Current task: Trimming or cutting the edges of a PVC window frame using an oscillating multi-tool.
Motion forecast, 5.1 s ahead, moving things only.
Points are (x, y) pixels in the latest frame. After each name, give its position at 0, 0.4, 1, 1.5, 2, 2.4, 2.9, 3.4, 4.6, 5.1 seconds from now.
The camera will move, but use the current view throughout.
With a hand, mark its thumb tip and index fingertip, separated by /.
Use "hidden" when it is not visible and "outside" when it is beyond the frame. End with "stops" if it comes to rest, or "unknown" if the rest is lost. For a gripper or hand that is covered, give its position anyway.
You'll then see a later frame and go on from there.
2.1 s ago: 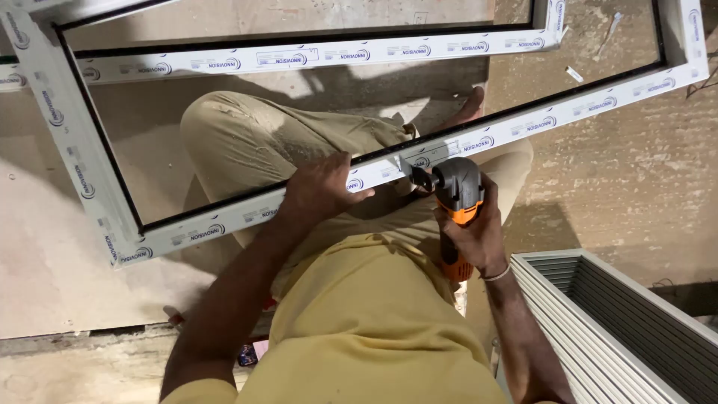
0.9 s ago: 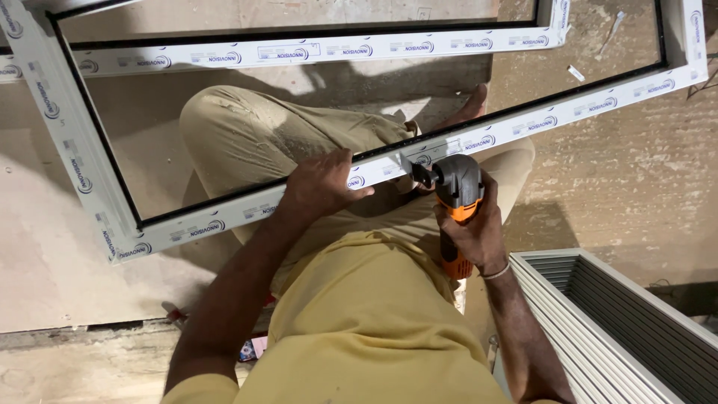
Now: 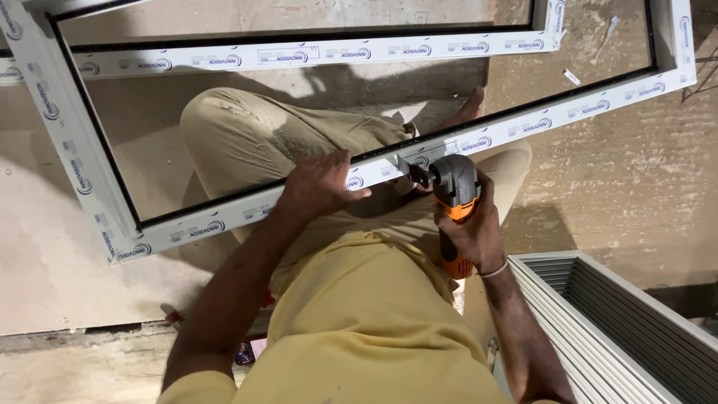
orange and grey oscillating multi-tool: (457, 205) (457, 205) (455, 204) (456, 204) (456, 202) (507, 215) (507, 233) (545, 256) (646, 266) (569, 210)
white PVC window frame: (385, 167) (385, 169) (386, 168) (387, 167) (387, 166) (411, 158) (429, 145) (456, 152) (436, 199) (411, 200)
left hand: (367, 195)/(342, 162) (367, 196)/(343, 162) (366, 196)/(342, 162) (364, 197)/(343, 161) (365, 193)/(343, 160) (377, 191)/(346, 158) (392, 142)/(369, 141) (387, 198)/(383, 148) (383, 245)/(400, 183) (376, 221)/(379, 176)
right hand: (435, 211)/(473, 168) (435, 211)/(472, 168) (435, 210)/(471, 168) (436, 209)/(473, 167) (437, 209)/(473, 165) (507, 212)/(517, 182) (518, 227)/(511, 210) (562, 257)/(545, 231) (601, 295)/(658, 216) (565, 256)/(526, 157)

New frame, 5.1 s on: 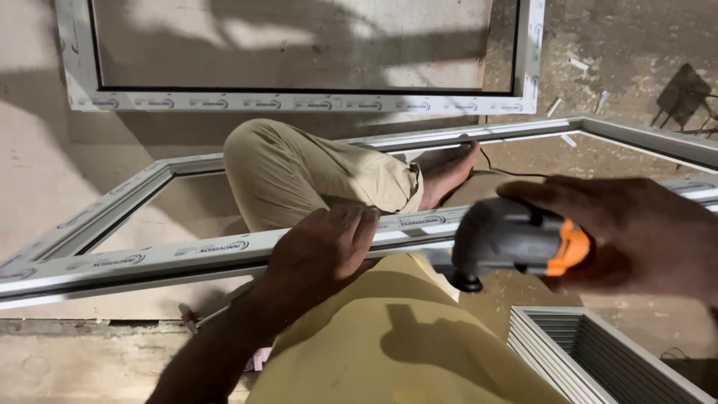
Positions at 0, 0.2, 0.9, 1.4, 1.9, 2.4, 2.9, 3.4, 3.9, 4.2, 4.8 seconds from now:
orange and grey oscillating multi-tool: (544, 241) (524, 220) (497, 203) (471, 208) (498, 208) (526, 211) (534, 218) (528, 235) (496, 237) (487, 237) (510, 237)
white PVC window frame: (398, 230) (393, 232) (392, 227) (385, 230) (386, 230) (394, 232) (396, 235) (384, 243) (374, 244) (372, 245) (379, 242)
left hand: (366, 249)/(369, 209) (369, 254)/(365, 212) (364, 247)/(367, 208) (377, 264)/(360, 209) (369, 265)/(347, 208) (353, 266)/(340, 216) (353, 270)/(338, 221) (357, 277)/(344, 224) (343, 268)/(343, 225) (344, 264)/(344, 226) (348, 269)/(346, 222)
right hand: (544, 285)/(503, 192) (528, 264)/(481, 169) (511, 244)/(434, 157) (487, 246)/(417, 171) (512, 247)/(443, 161) (533, 262)/(469, 159) (552, 252)/(484, 172) (547, 269)/(480, 190) (513, 281)/(448, 194) (501, 282)/(435, 194) (532, 269)/(465, 190)

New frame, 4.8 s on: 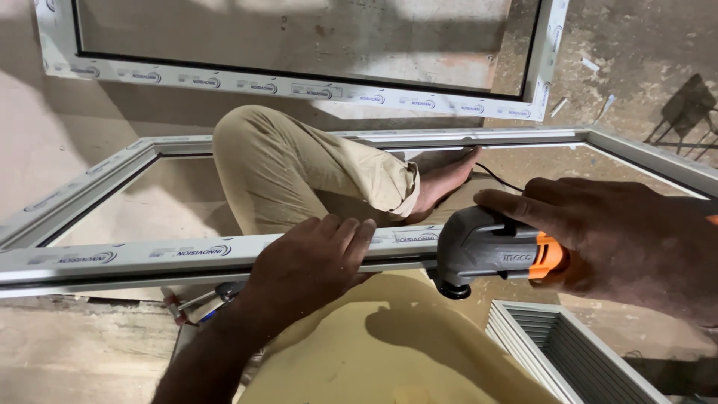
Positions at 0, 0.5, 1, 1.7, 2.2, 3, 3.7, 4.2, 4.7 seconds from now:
orange and grey oscillating multi-tool: (527, 251) (519, 252) (506, 254) (534, 253) (543, 259) (552, 268) (526, 264) (535, 268) (533, 268)
white PVC window frame: (395, 244) (393, 244) (393, 243) (406, 250) (408, 252) (406, 251) (394, 254) stops
left hand: (361, 268)/(362, 220) (365, 272)/(363, 222) (368, 274)/(365, 219) (370, 283)/(355, 229) (361, 281)/(353, 230) (369, 283)/(361, 229) (359, 284)/(354, 232) (353, 286)/(350, 235) (353, 288)/(353, 236)
right hand: (545, 286)/(487, 199) (533, 290)/(479, 205) (509, 291)/(468, 209) (551, 281)/(489, 195) (563, 292)/(503, 204) (562, 296)/(518, 213) (553, 289)/(495, 201) (562, 294)/(510, 214) (557, 293)/(508, 218)

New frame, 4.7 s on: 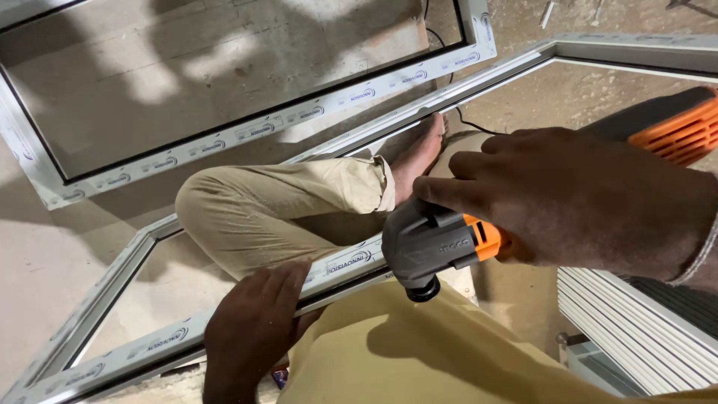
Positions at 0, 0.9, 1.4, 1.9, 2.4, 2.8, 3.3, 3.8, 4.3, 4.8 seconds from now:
orange and grey oscillating multi-tool: (471, 236) (467, 222) (496, 221) (492, 210) (511, 210) (478, 208) (444, 234) (448, 237) (432, 242) (411, 254)
white PVC window frame: (353, 265) (354, 260) (343, 266) (341, 266) (344, 266) (343, 265) (333, 273) stops
right hand: (506, 255)/(430, 192) (495, 248)/(421, 177) (507, 259)/(434, 178) (508, 248)/(428, 174) (528, 250)/(444, 178) (497, 251)/(418, 174) (465, 279)/(398, 194) (478, 275)/(401, 198) (467, 273)/(389, 197) (443, 283)/(377, 202)

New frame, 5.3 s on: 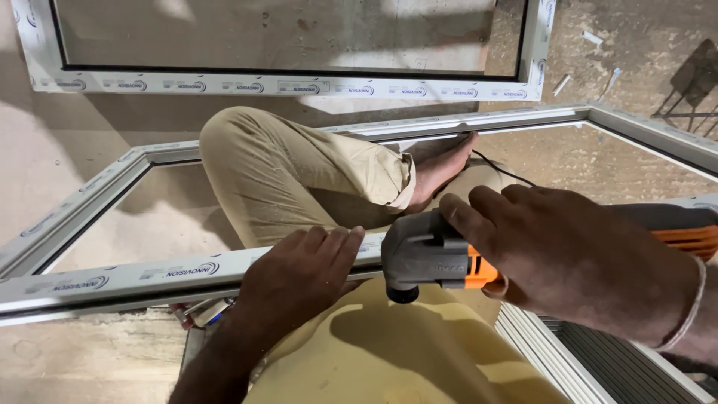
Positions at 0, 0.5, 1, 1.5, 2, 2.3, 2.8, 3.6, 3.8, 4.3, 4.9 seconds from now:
orange and grey oscillating multi-tool: (469, 257) (479, 257) (489, 255) (519, 253) (527, 253) (514, 255) (484, 255) (548, 240) (547, 241) (504, 255) (672, 290)
white PVC window frame: (372, 252) (380, 250) (384, 250) (397, 250) (398, 252) (394, 252) (376, 261) (397, 249) (404, 245) (397, 254) (432, 233)
left hand: (354, 285)/(354, 225) (360, 284)/(354, 227) (362, 286)/(352, 228) (357, 285)/(354, 230) (360, 285)/(349, 233) (361, 285)/(348, 232) (358, 284)/(351, 231) (359, 280)/(354, 224) (363, 280)/(353, 221) (362, 279)/(350, 225) (393, 192)/(382, 134)
right hand: (489, 287)/(450, 201) (514, 299)/(476, 216) (520, 296)/(478, 206) (550, 286)/(505, 204) (552, 292)/(513, 204) (540, 289)/(493, 206) (502, 291)/(471, 208) (561, 270)/(527, 191) (555, 270)/(522, 191) (525, 283)/(491, 210) (681, 306)/(687, 249)

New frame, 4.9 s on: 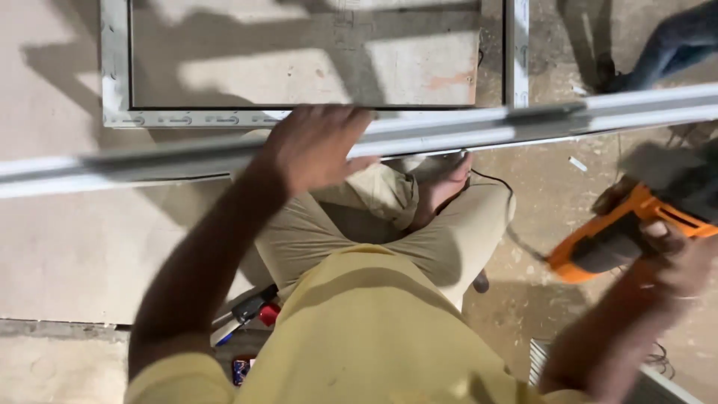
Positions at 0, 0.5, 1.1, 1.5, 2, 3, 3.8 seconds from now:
orange and grey oscillating multi-tool: (639, 219) (494, 286) (479, 273) (488, 266) (515, 270) (496, 285) (491, 290)
white PVC window frame: (376, 135) (432, 109) (495, 137) (470, 129) (85, 257) (83, 316) (101, 315)
left hand: (372, 158)/(360, 117) (398, 121)/(381, 67) (456, 142)/(435, 95) (427, 135)/(375, 99) (137, 220)/(62, 197) (146, 333)/(109, 344) (399, 250)/(389, 210)
right hand: (647, 228)/(640, 181) (516, 275)/(498, 253) (499, 262)/(473, 257) (500, 256)/(476, 255) (529, 260)/(506, 257) (504, 271)/(483, 260) (505, 279)/(481, 269)

